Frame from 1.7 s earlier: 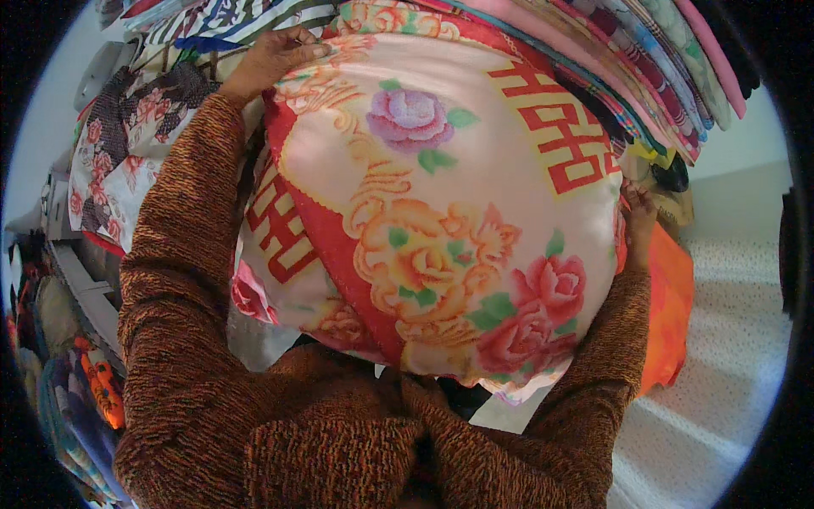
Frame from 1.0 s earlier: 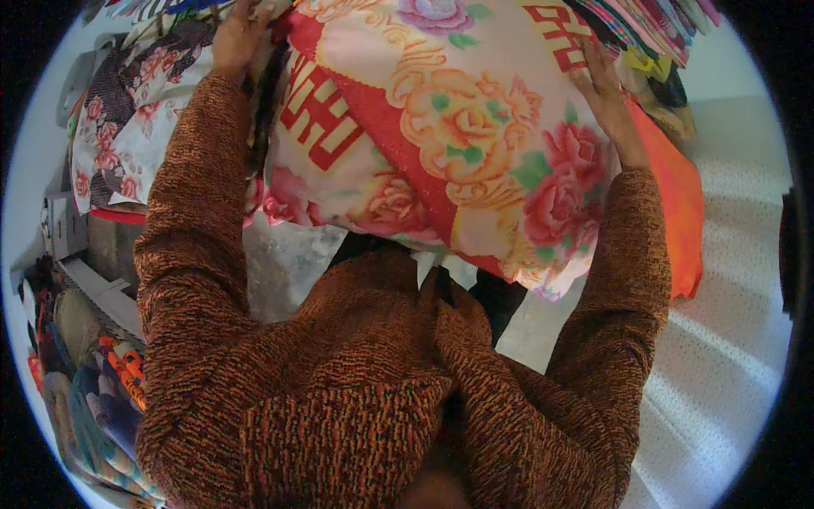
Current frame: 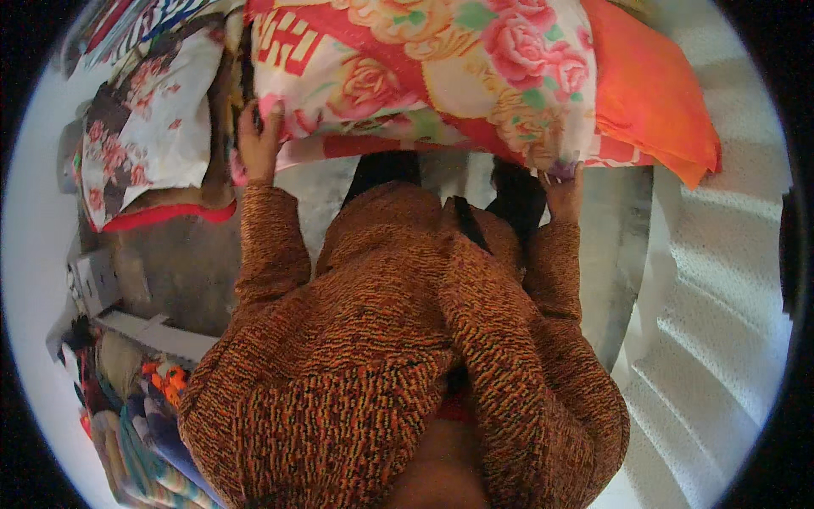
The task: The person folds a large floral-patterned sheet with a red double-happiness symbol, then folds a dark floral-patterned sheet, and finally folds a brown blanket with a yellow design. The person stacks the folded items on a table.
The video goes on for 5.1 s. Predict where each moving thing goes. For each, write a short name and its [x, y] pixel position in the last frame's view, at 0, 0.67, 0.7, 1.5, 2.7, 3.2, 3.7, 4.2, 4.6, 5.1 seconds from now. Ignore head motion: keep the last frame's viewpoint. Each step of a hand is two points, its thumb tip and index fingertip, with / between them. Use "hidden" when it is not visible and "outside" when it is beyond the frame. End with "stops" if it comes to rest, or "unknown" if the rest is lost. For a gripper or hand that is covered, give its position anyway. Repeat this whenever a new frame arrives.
pink and red floral cloth bundle: [420, 61] [425, 62] [424, 61] [426, 36] [423, 42] [406, 10] [439, 32] stops
left hand: [280, 105]/[266, 97] [295, 149]/[273, 112] [292, 147]/[270, 111] [248, 104]/[263, 106] [295, 109]/[288, 114] outside outside outside outside outside
right hand: [580, 164]/[567, 156] [570, 156]/[562, 154] [569, 156]/[561, 154] [571, 147]/[556, 136] [592, 98]/[572, 85] [568, 189]/[563, 184] [523, 224]/[542, 212] stops

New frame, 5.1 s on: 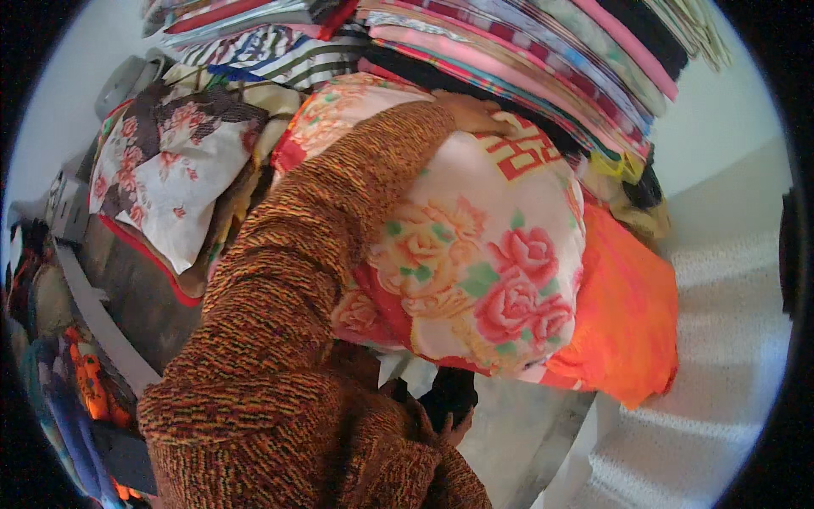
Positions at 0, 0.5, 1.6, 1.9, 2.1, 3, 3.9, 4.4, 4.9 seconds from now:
pink and red floral cloth bundle: [443, 229] [446, 236] [406, 234] stops
left hand: [515, 136]/[497, 105] [541, 171]/[538, 135] [337, 152]/[338, 128] [311, 198]/[305, 174] [294, 225]/[292, 203] [169, 227]/[180, 224] [157, 198]/[179, 190] [184, 202]/[188, 191] [183, 188]/[190, 175]
right hand: [449, 413]/[471, 406] [447, 413]/[470, 408] [459, 392]/[477, 386] [459, 392]/[477, 384] [461, 394]/[478, 386] [444, 398]/[471, 391] [451, 401]/[471, 390] [454, 397]/[469, 385] [444, 408]/[456, 393]

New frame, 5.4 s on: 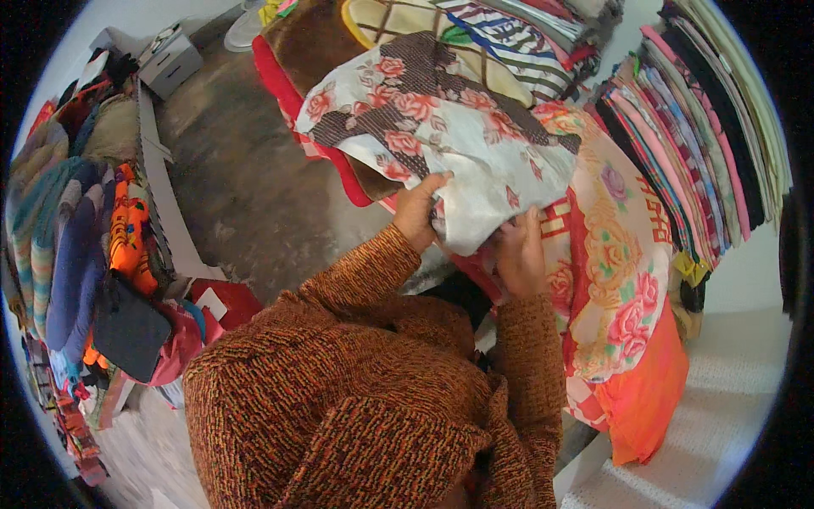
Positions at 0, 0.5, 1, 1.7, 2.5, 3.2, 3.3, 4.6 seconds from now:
white and brown rose-print wrapping cloth: [439, 137] [437, 140] [442, 146] [494, 138] [611, 244] [626, 251] [627, 250] [607, 238]
left hand: [446, 178]/[454, 177] [372, 161]/[367, 173] [345, 80]/[341, 87] outside [542, 169]/[539, 168] [595, 264]/[604, 239] [590, 261]/[600, 239] [550, 193]/[549, 159]
right hand: [537, 207]/[503, 196] [503, 192]/[491, 184] [495, 195]/[498, 186] [571, 195]/[573, 173] [664, 328]/[653, 313] [618, 295]/[629, 288] [624, 299]/[632, 295] [669, 296]/[669, 298]

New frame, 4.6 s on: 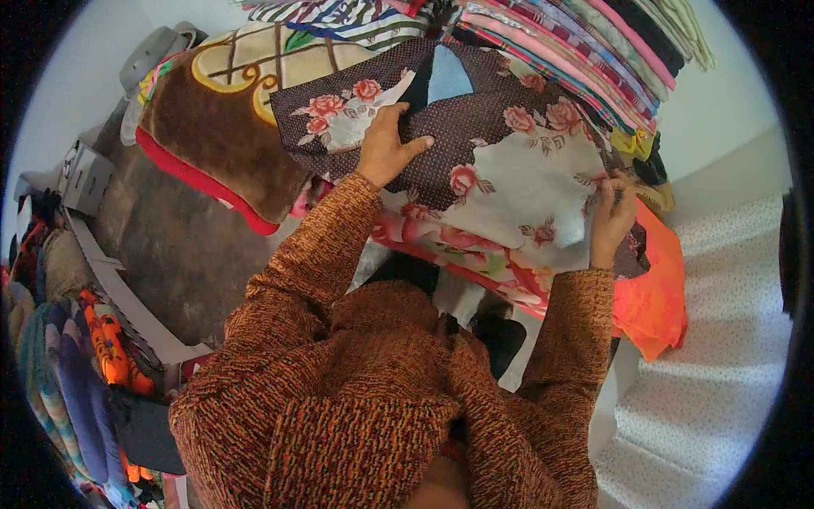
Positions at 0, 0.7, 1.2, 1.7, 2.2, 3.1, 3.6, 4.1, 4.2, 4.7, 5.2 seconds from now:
white and brown rose-print wrapping cloth: [483, 153] [468, 219] [488, 226] [468, 207] [463, 217] [473, 203] stops
light blue folded garment: [448, 76] [448, 76] [448, 76] [448, 76] [448, 76] [448, 76] [550, 165] [602, 212] stops
black folded garment: [417, 89] [417, 89] [417, 89] [417, 89] [417, 89] [476, 170] [479, 133] [498, 117] [497, 110] [493, 110] [510, 113]
left hand: [425, 139]/[410, 108] [360, 248]/[358, 237] [381, 231]/[380, 222] [383, 234]/[384, 226] [374, 232]/[374, 222] [402, 119]/[397, 130] [440, 78]/[456, 93] [381, 132]/[386, 133] [385, 121]/[389, 126] [409, 97]/[408, 103] [465, 100]/[456, 85]
right hand: [607, 181]/[608, 182] [526, 324]/[526, 322] [535, 251]/[559, 227] [537, 213]/[538, 202] [590, 154]/[610, 137] [531, 227]/[559, 197] [474, 138]/[505, 121] [552, 128]/[550, 121] [550, 129]/[547, 123] stops

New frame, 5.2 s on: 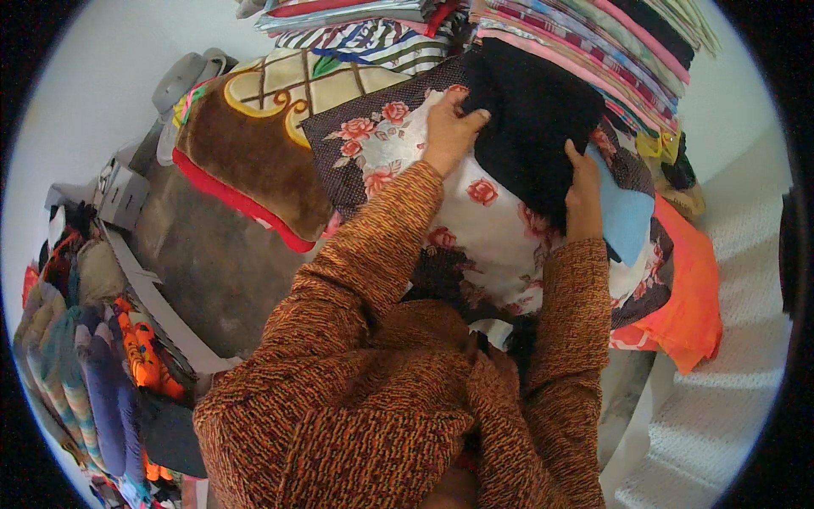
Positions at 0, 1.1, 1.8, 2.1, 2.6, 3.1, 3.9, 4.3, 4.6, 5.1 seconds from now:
light blue folded garment: [623, 214] [620, 212] [557, 159] [557, 161] [573, 131] [580, 138] [578, 136] [587, 131] [596, 130] [579, 130]
black folded garment: [532, 125] [521, 130] [508, 173] [487, 169] [494, 153] [498, 144] [493, 147] [497, 123] [510, 131] [506, 148]
left hand: [486, 114]/[476, 100] [457, 121]/[444, 107] [480, 138]/[486, 132] [457, 152]/[485, 153] [450, 151]/[476, 143] [454, 151]/[479, 145] [422, 155]/[440, 134] [540, 170]/[531, 128] [563, 196]/[568, 158] [447, 122]/[427, 114]
right hand: [568, 138]/[565, 136] [575, 136]/[559, 138] [552, 140]/[544, 142] [488, 156]/[511, 135] [569, 129]/[574, 124] [591, 133]/[587, 132] [590, 132]/[588, 129] [590, 135]/[586, 131] [589, 139]/[579, 136] [588, 137]/[590, 130]

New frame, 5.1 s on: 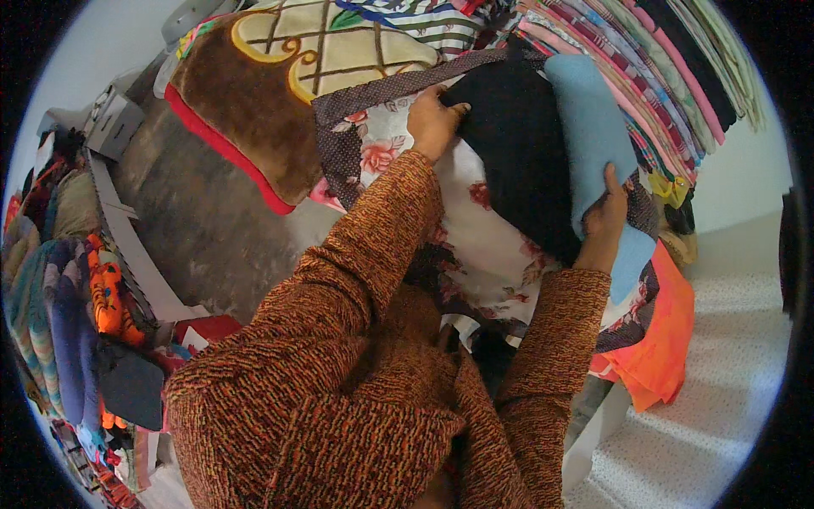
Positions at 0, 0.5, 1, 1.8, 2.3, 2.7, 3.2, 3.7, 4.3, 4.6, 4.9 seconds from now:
white and brown rose-print wrapping cloth: [477, 210] [477, 210] [477, 210] [477, 210] [477, 210] [477, 210] [477, 210] [477, 210] [471, 220] [457, 217] [446, 199]
light blue folded garment: [600, 153] [598, 147] [618, 157] [620, 164] [618, 160] [600, 153] [600, 151] [577, 155] [553, 165] stops
black folded garment: [521, 150] [519, 146] [555, 142] [534, 149] [531, 134] [510, 139] [495, 136] [448, 157] stops
left hand: [465, 106]/[444, 93] [502, 107]/[492, 89] [564, 169]/[572, 150] [437, 115]/[417, 102] [544, 230]/[559, 171] [495, 145]/[494, 120] [473, 124]/[484, 106] [443, 125]/[442, 105] [387, 145]/[381, 116] [364, 111]/[362, 103] [298, 50]/[295, 47]
right hand: [609, 163]/[612, 156] [612, 164]/[612, 155] [610, 165]/[602, 157] [610, 162]/[600, 162] [610, 166]/[601, 160] [607, 165]/[615, 157] [611, 166]/[613, 158] [532, 158]/[551, 137] [479, 175]/[500, 131] [483, 175]/[501, 131] [486, 177]/[502, 133]

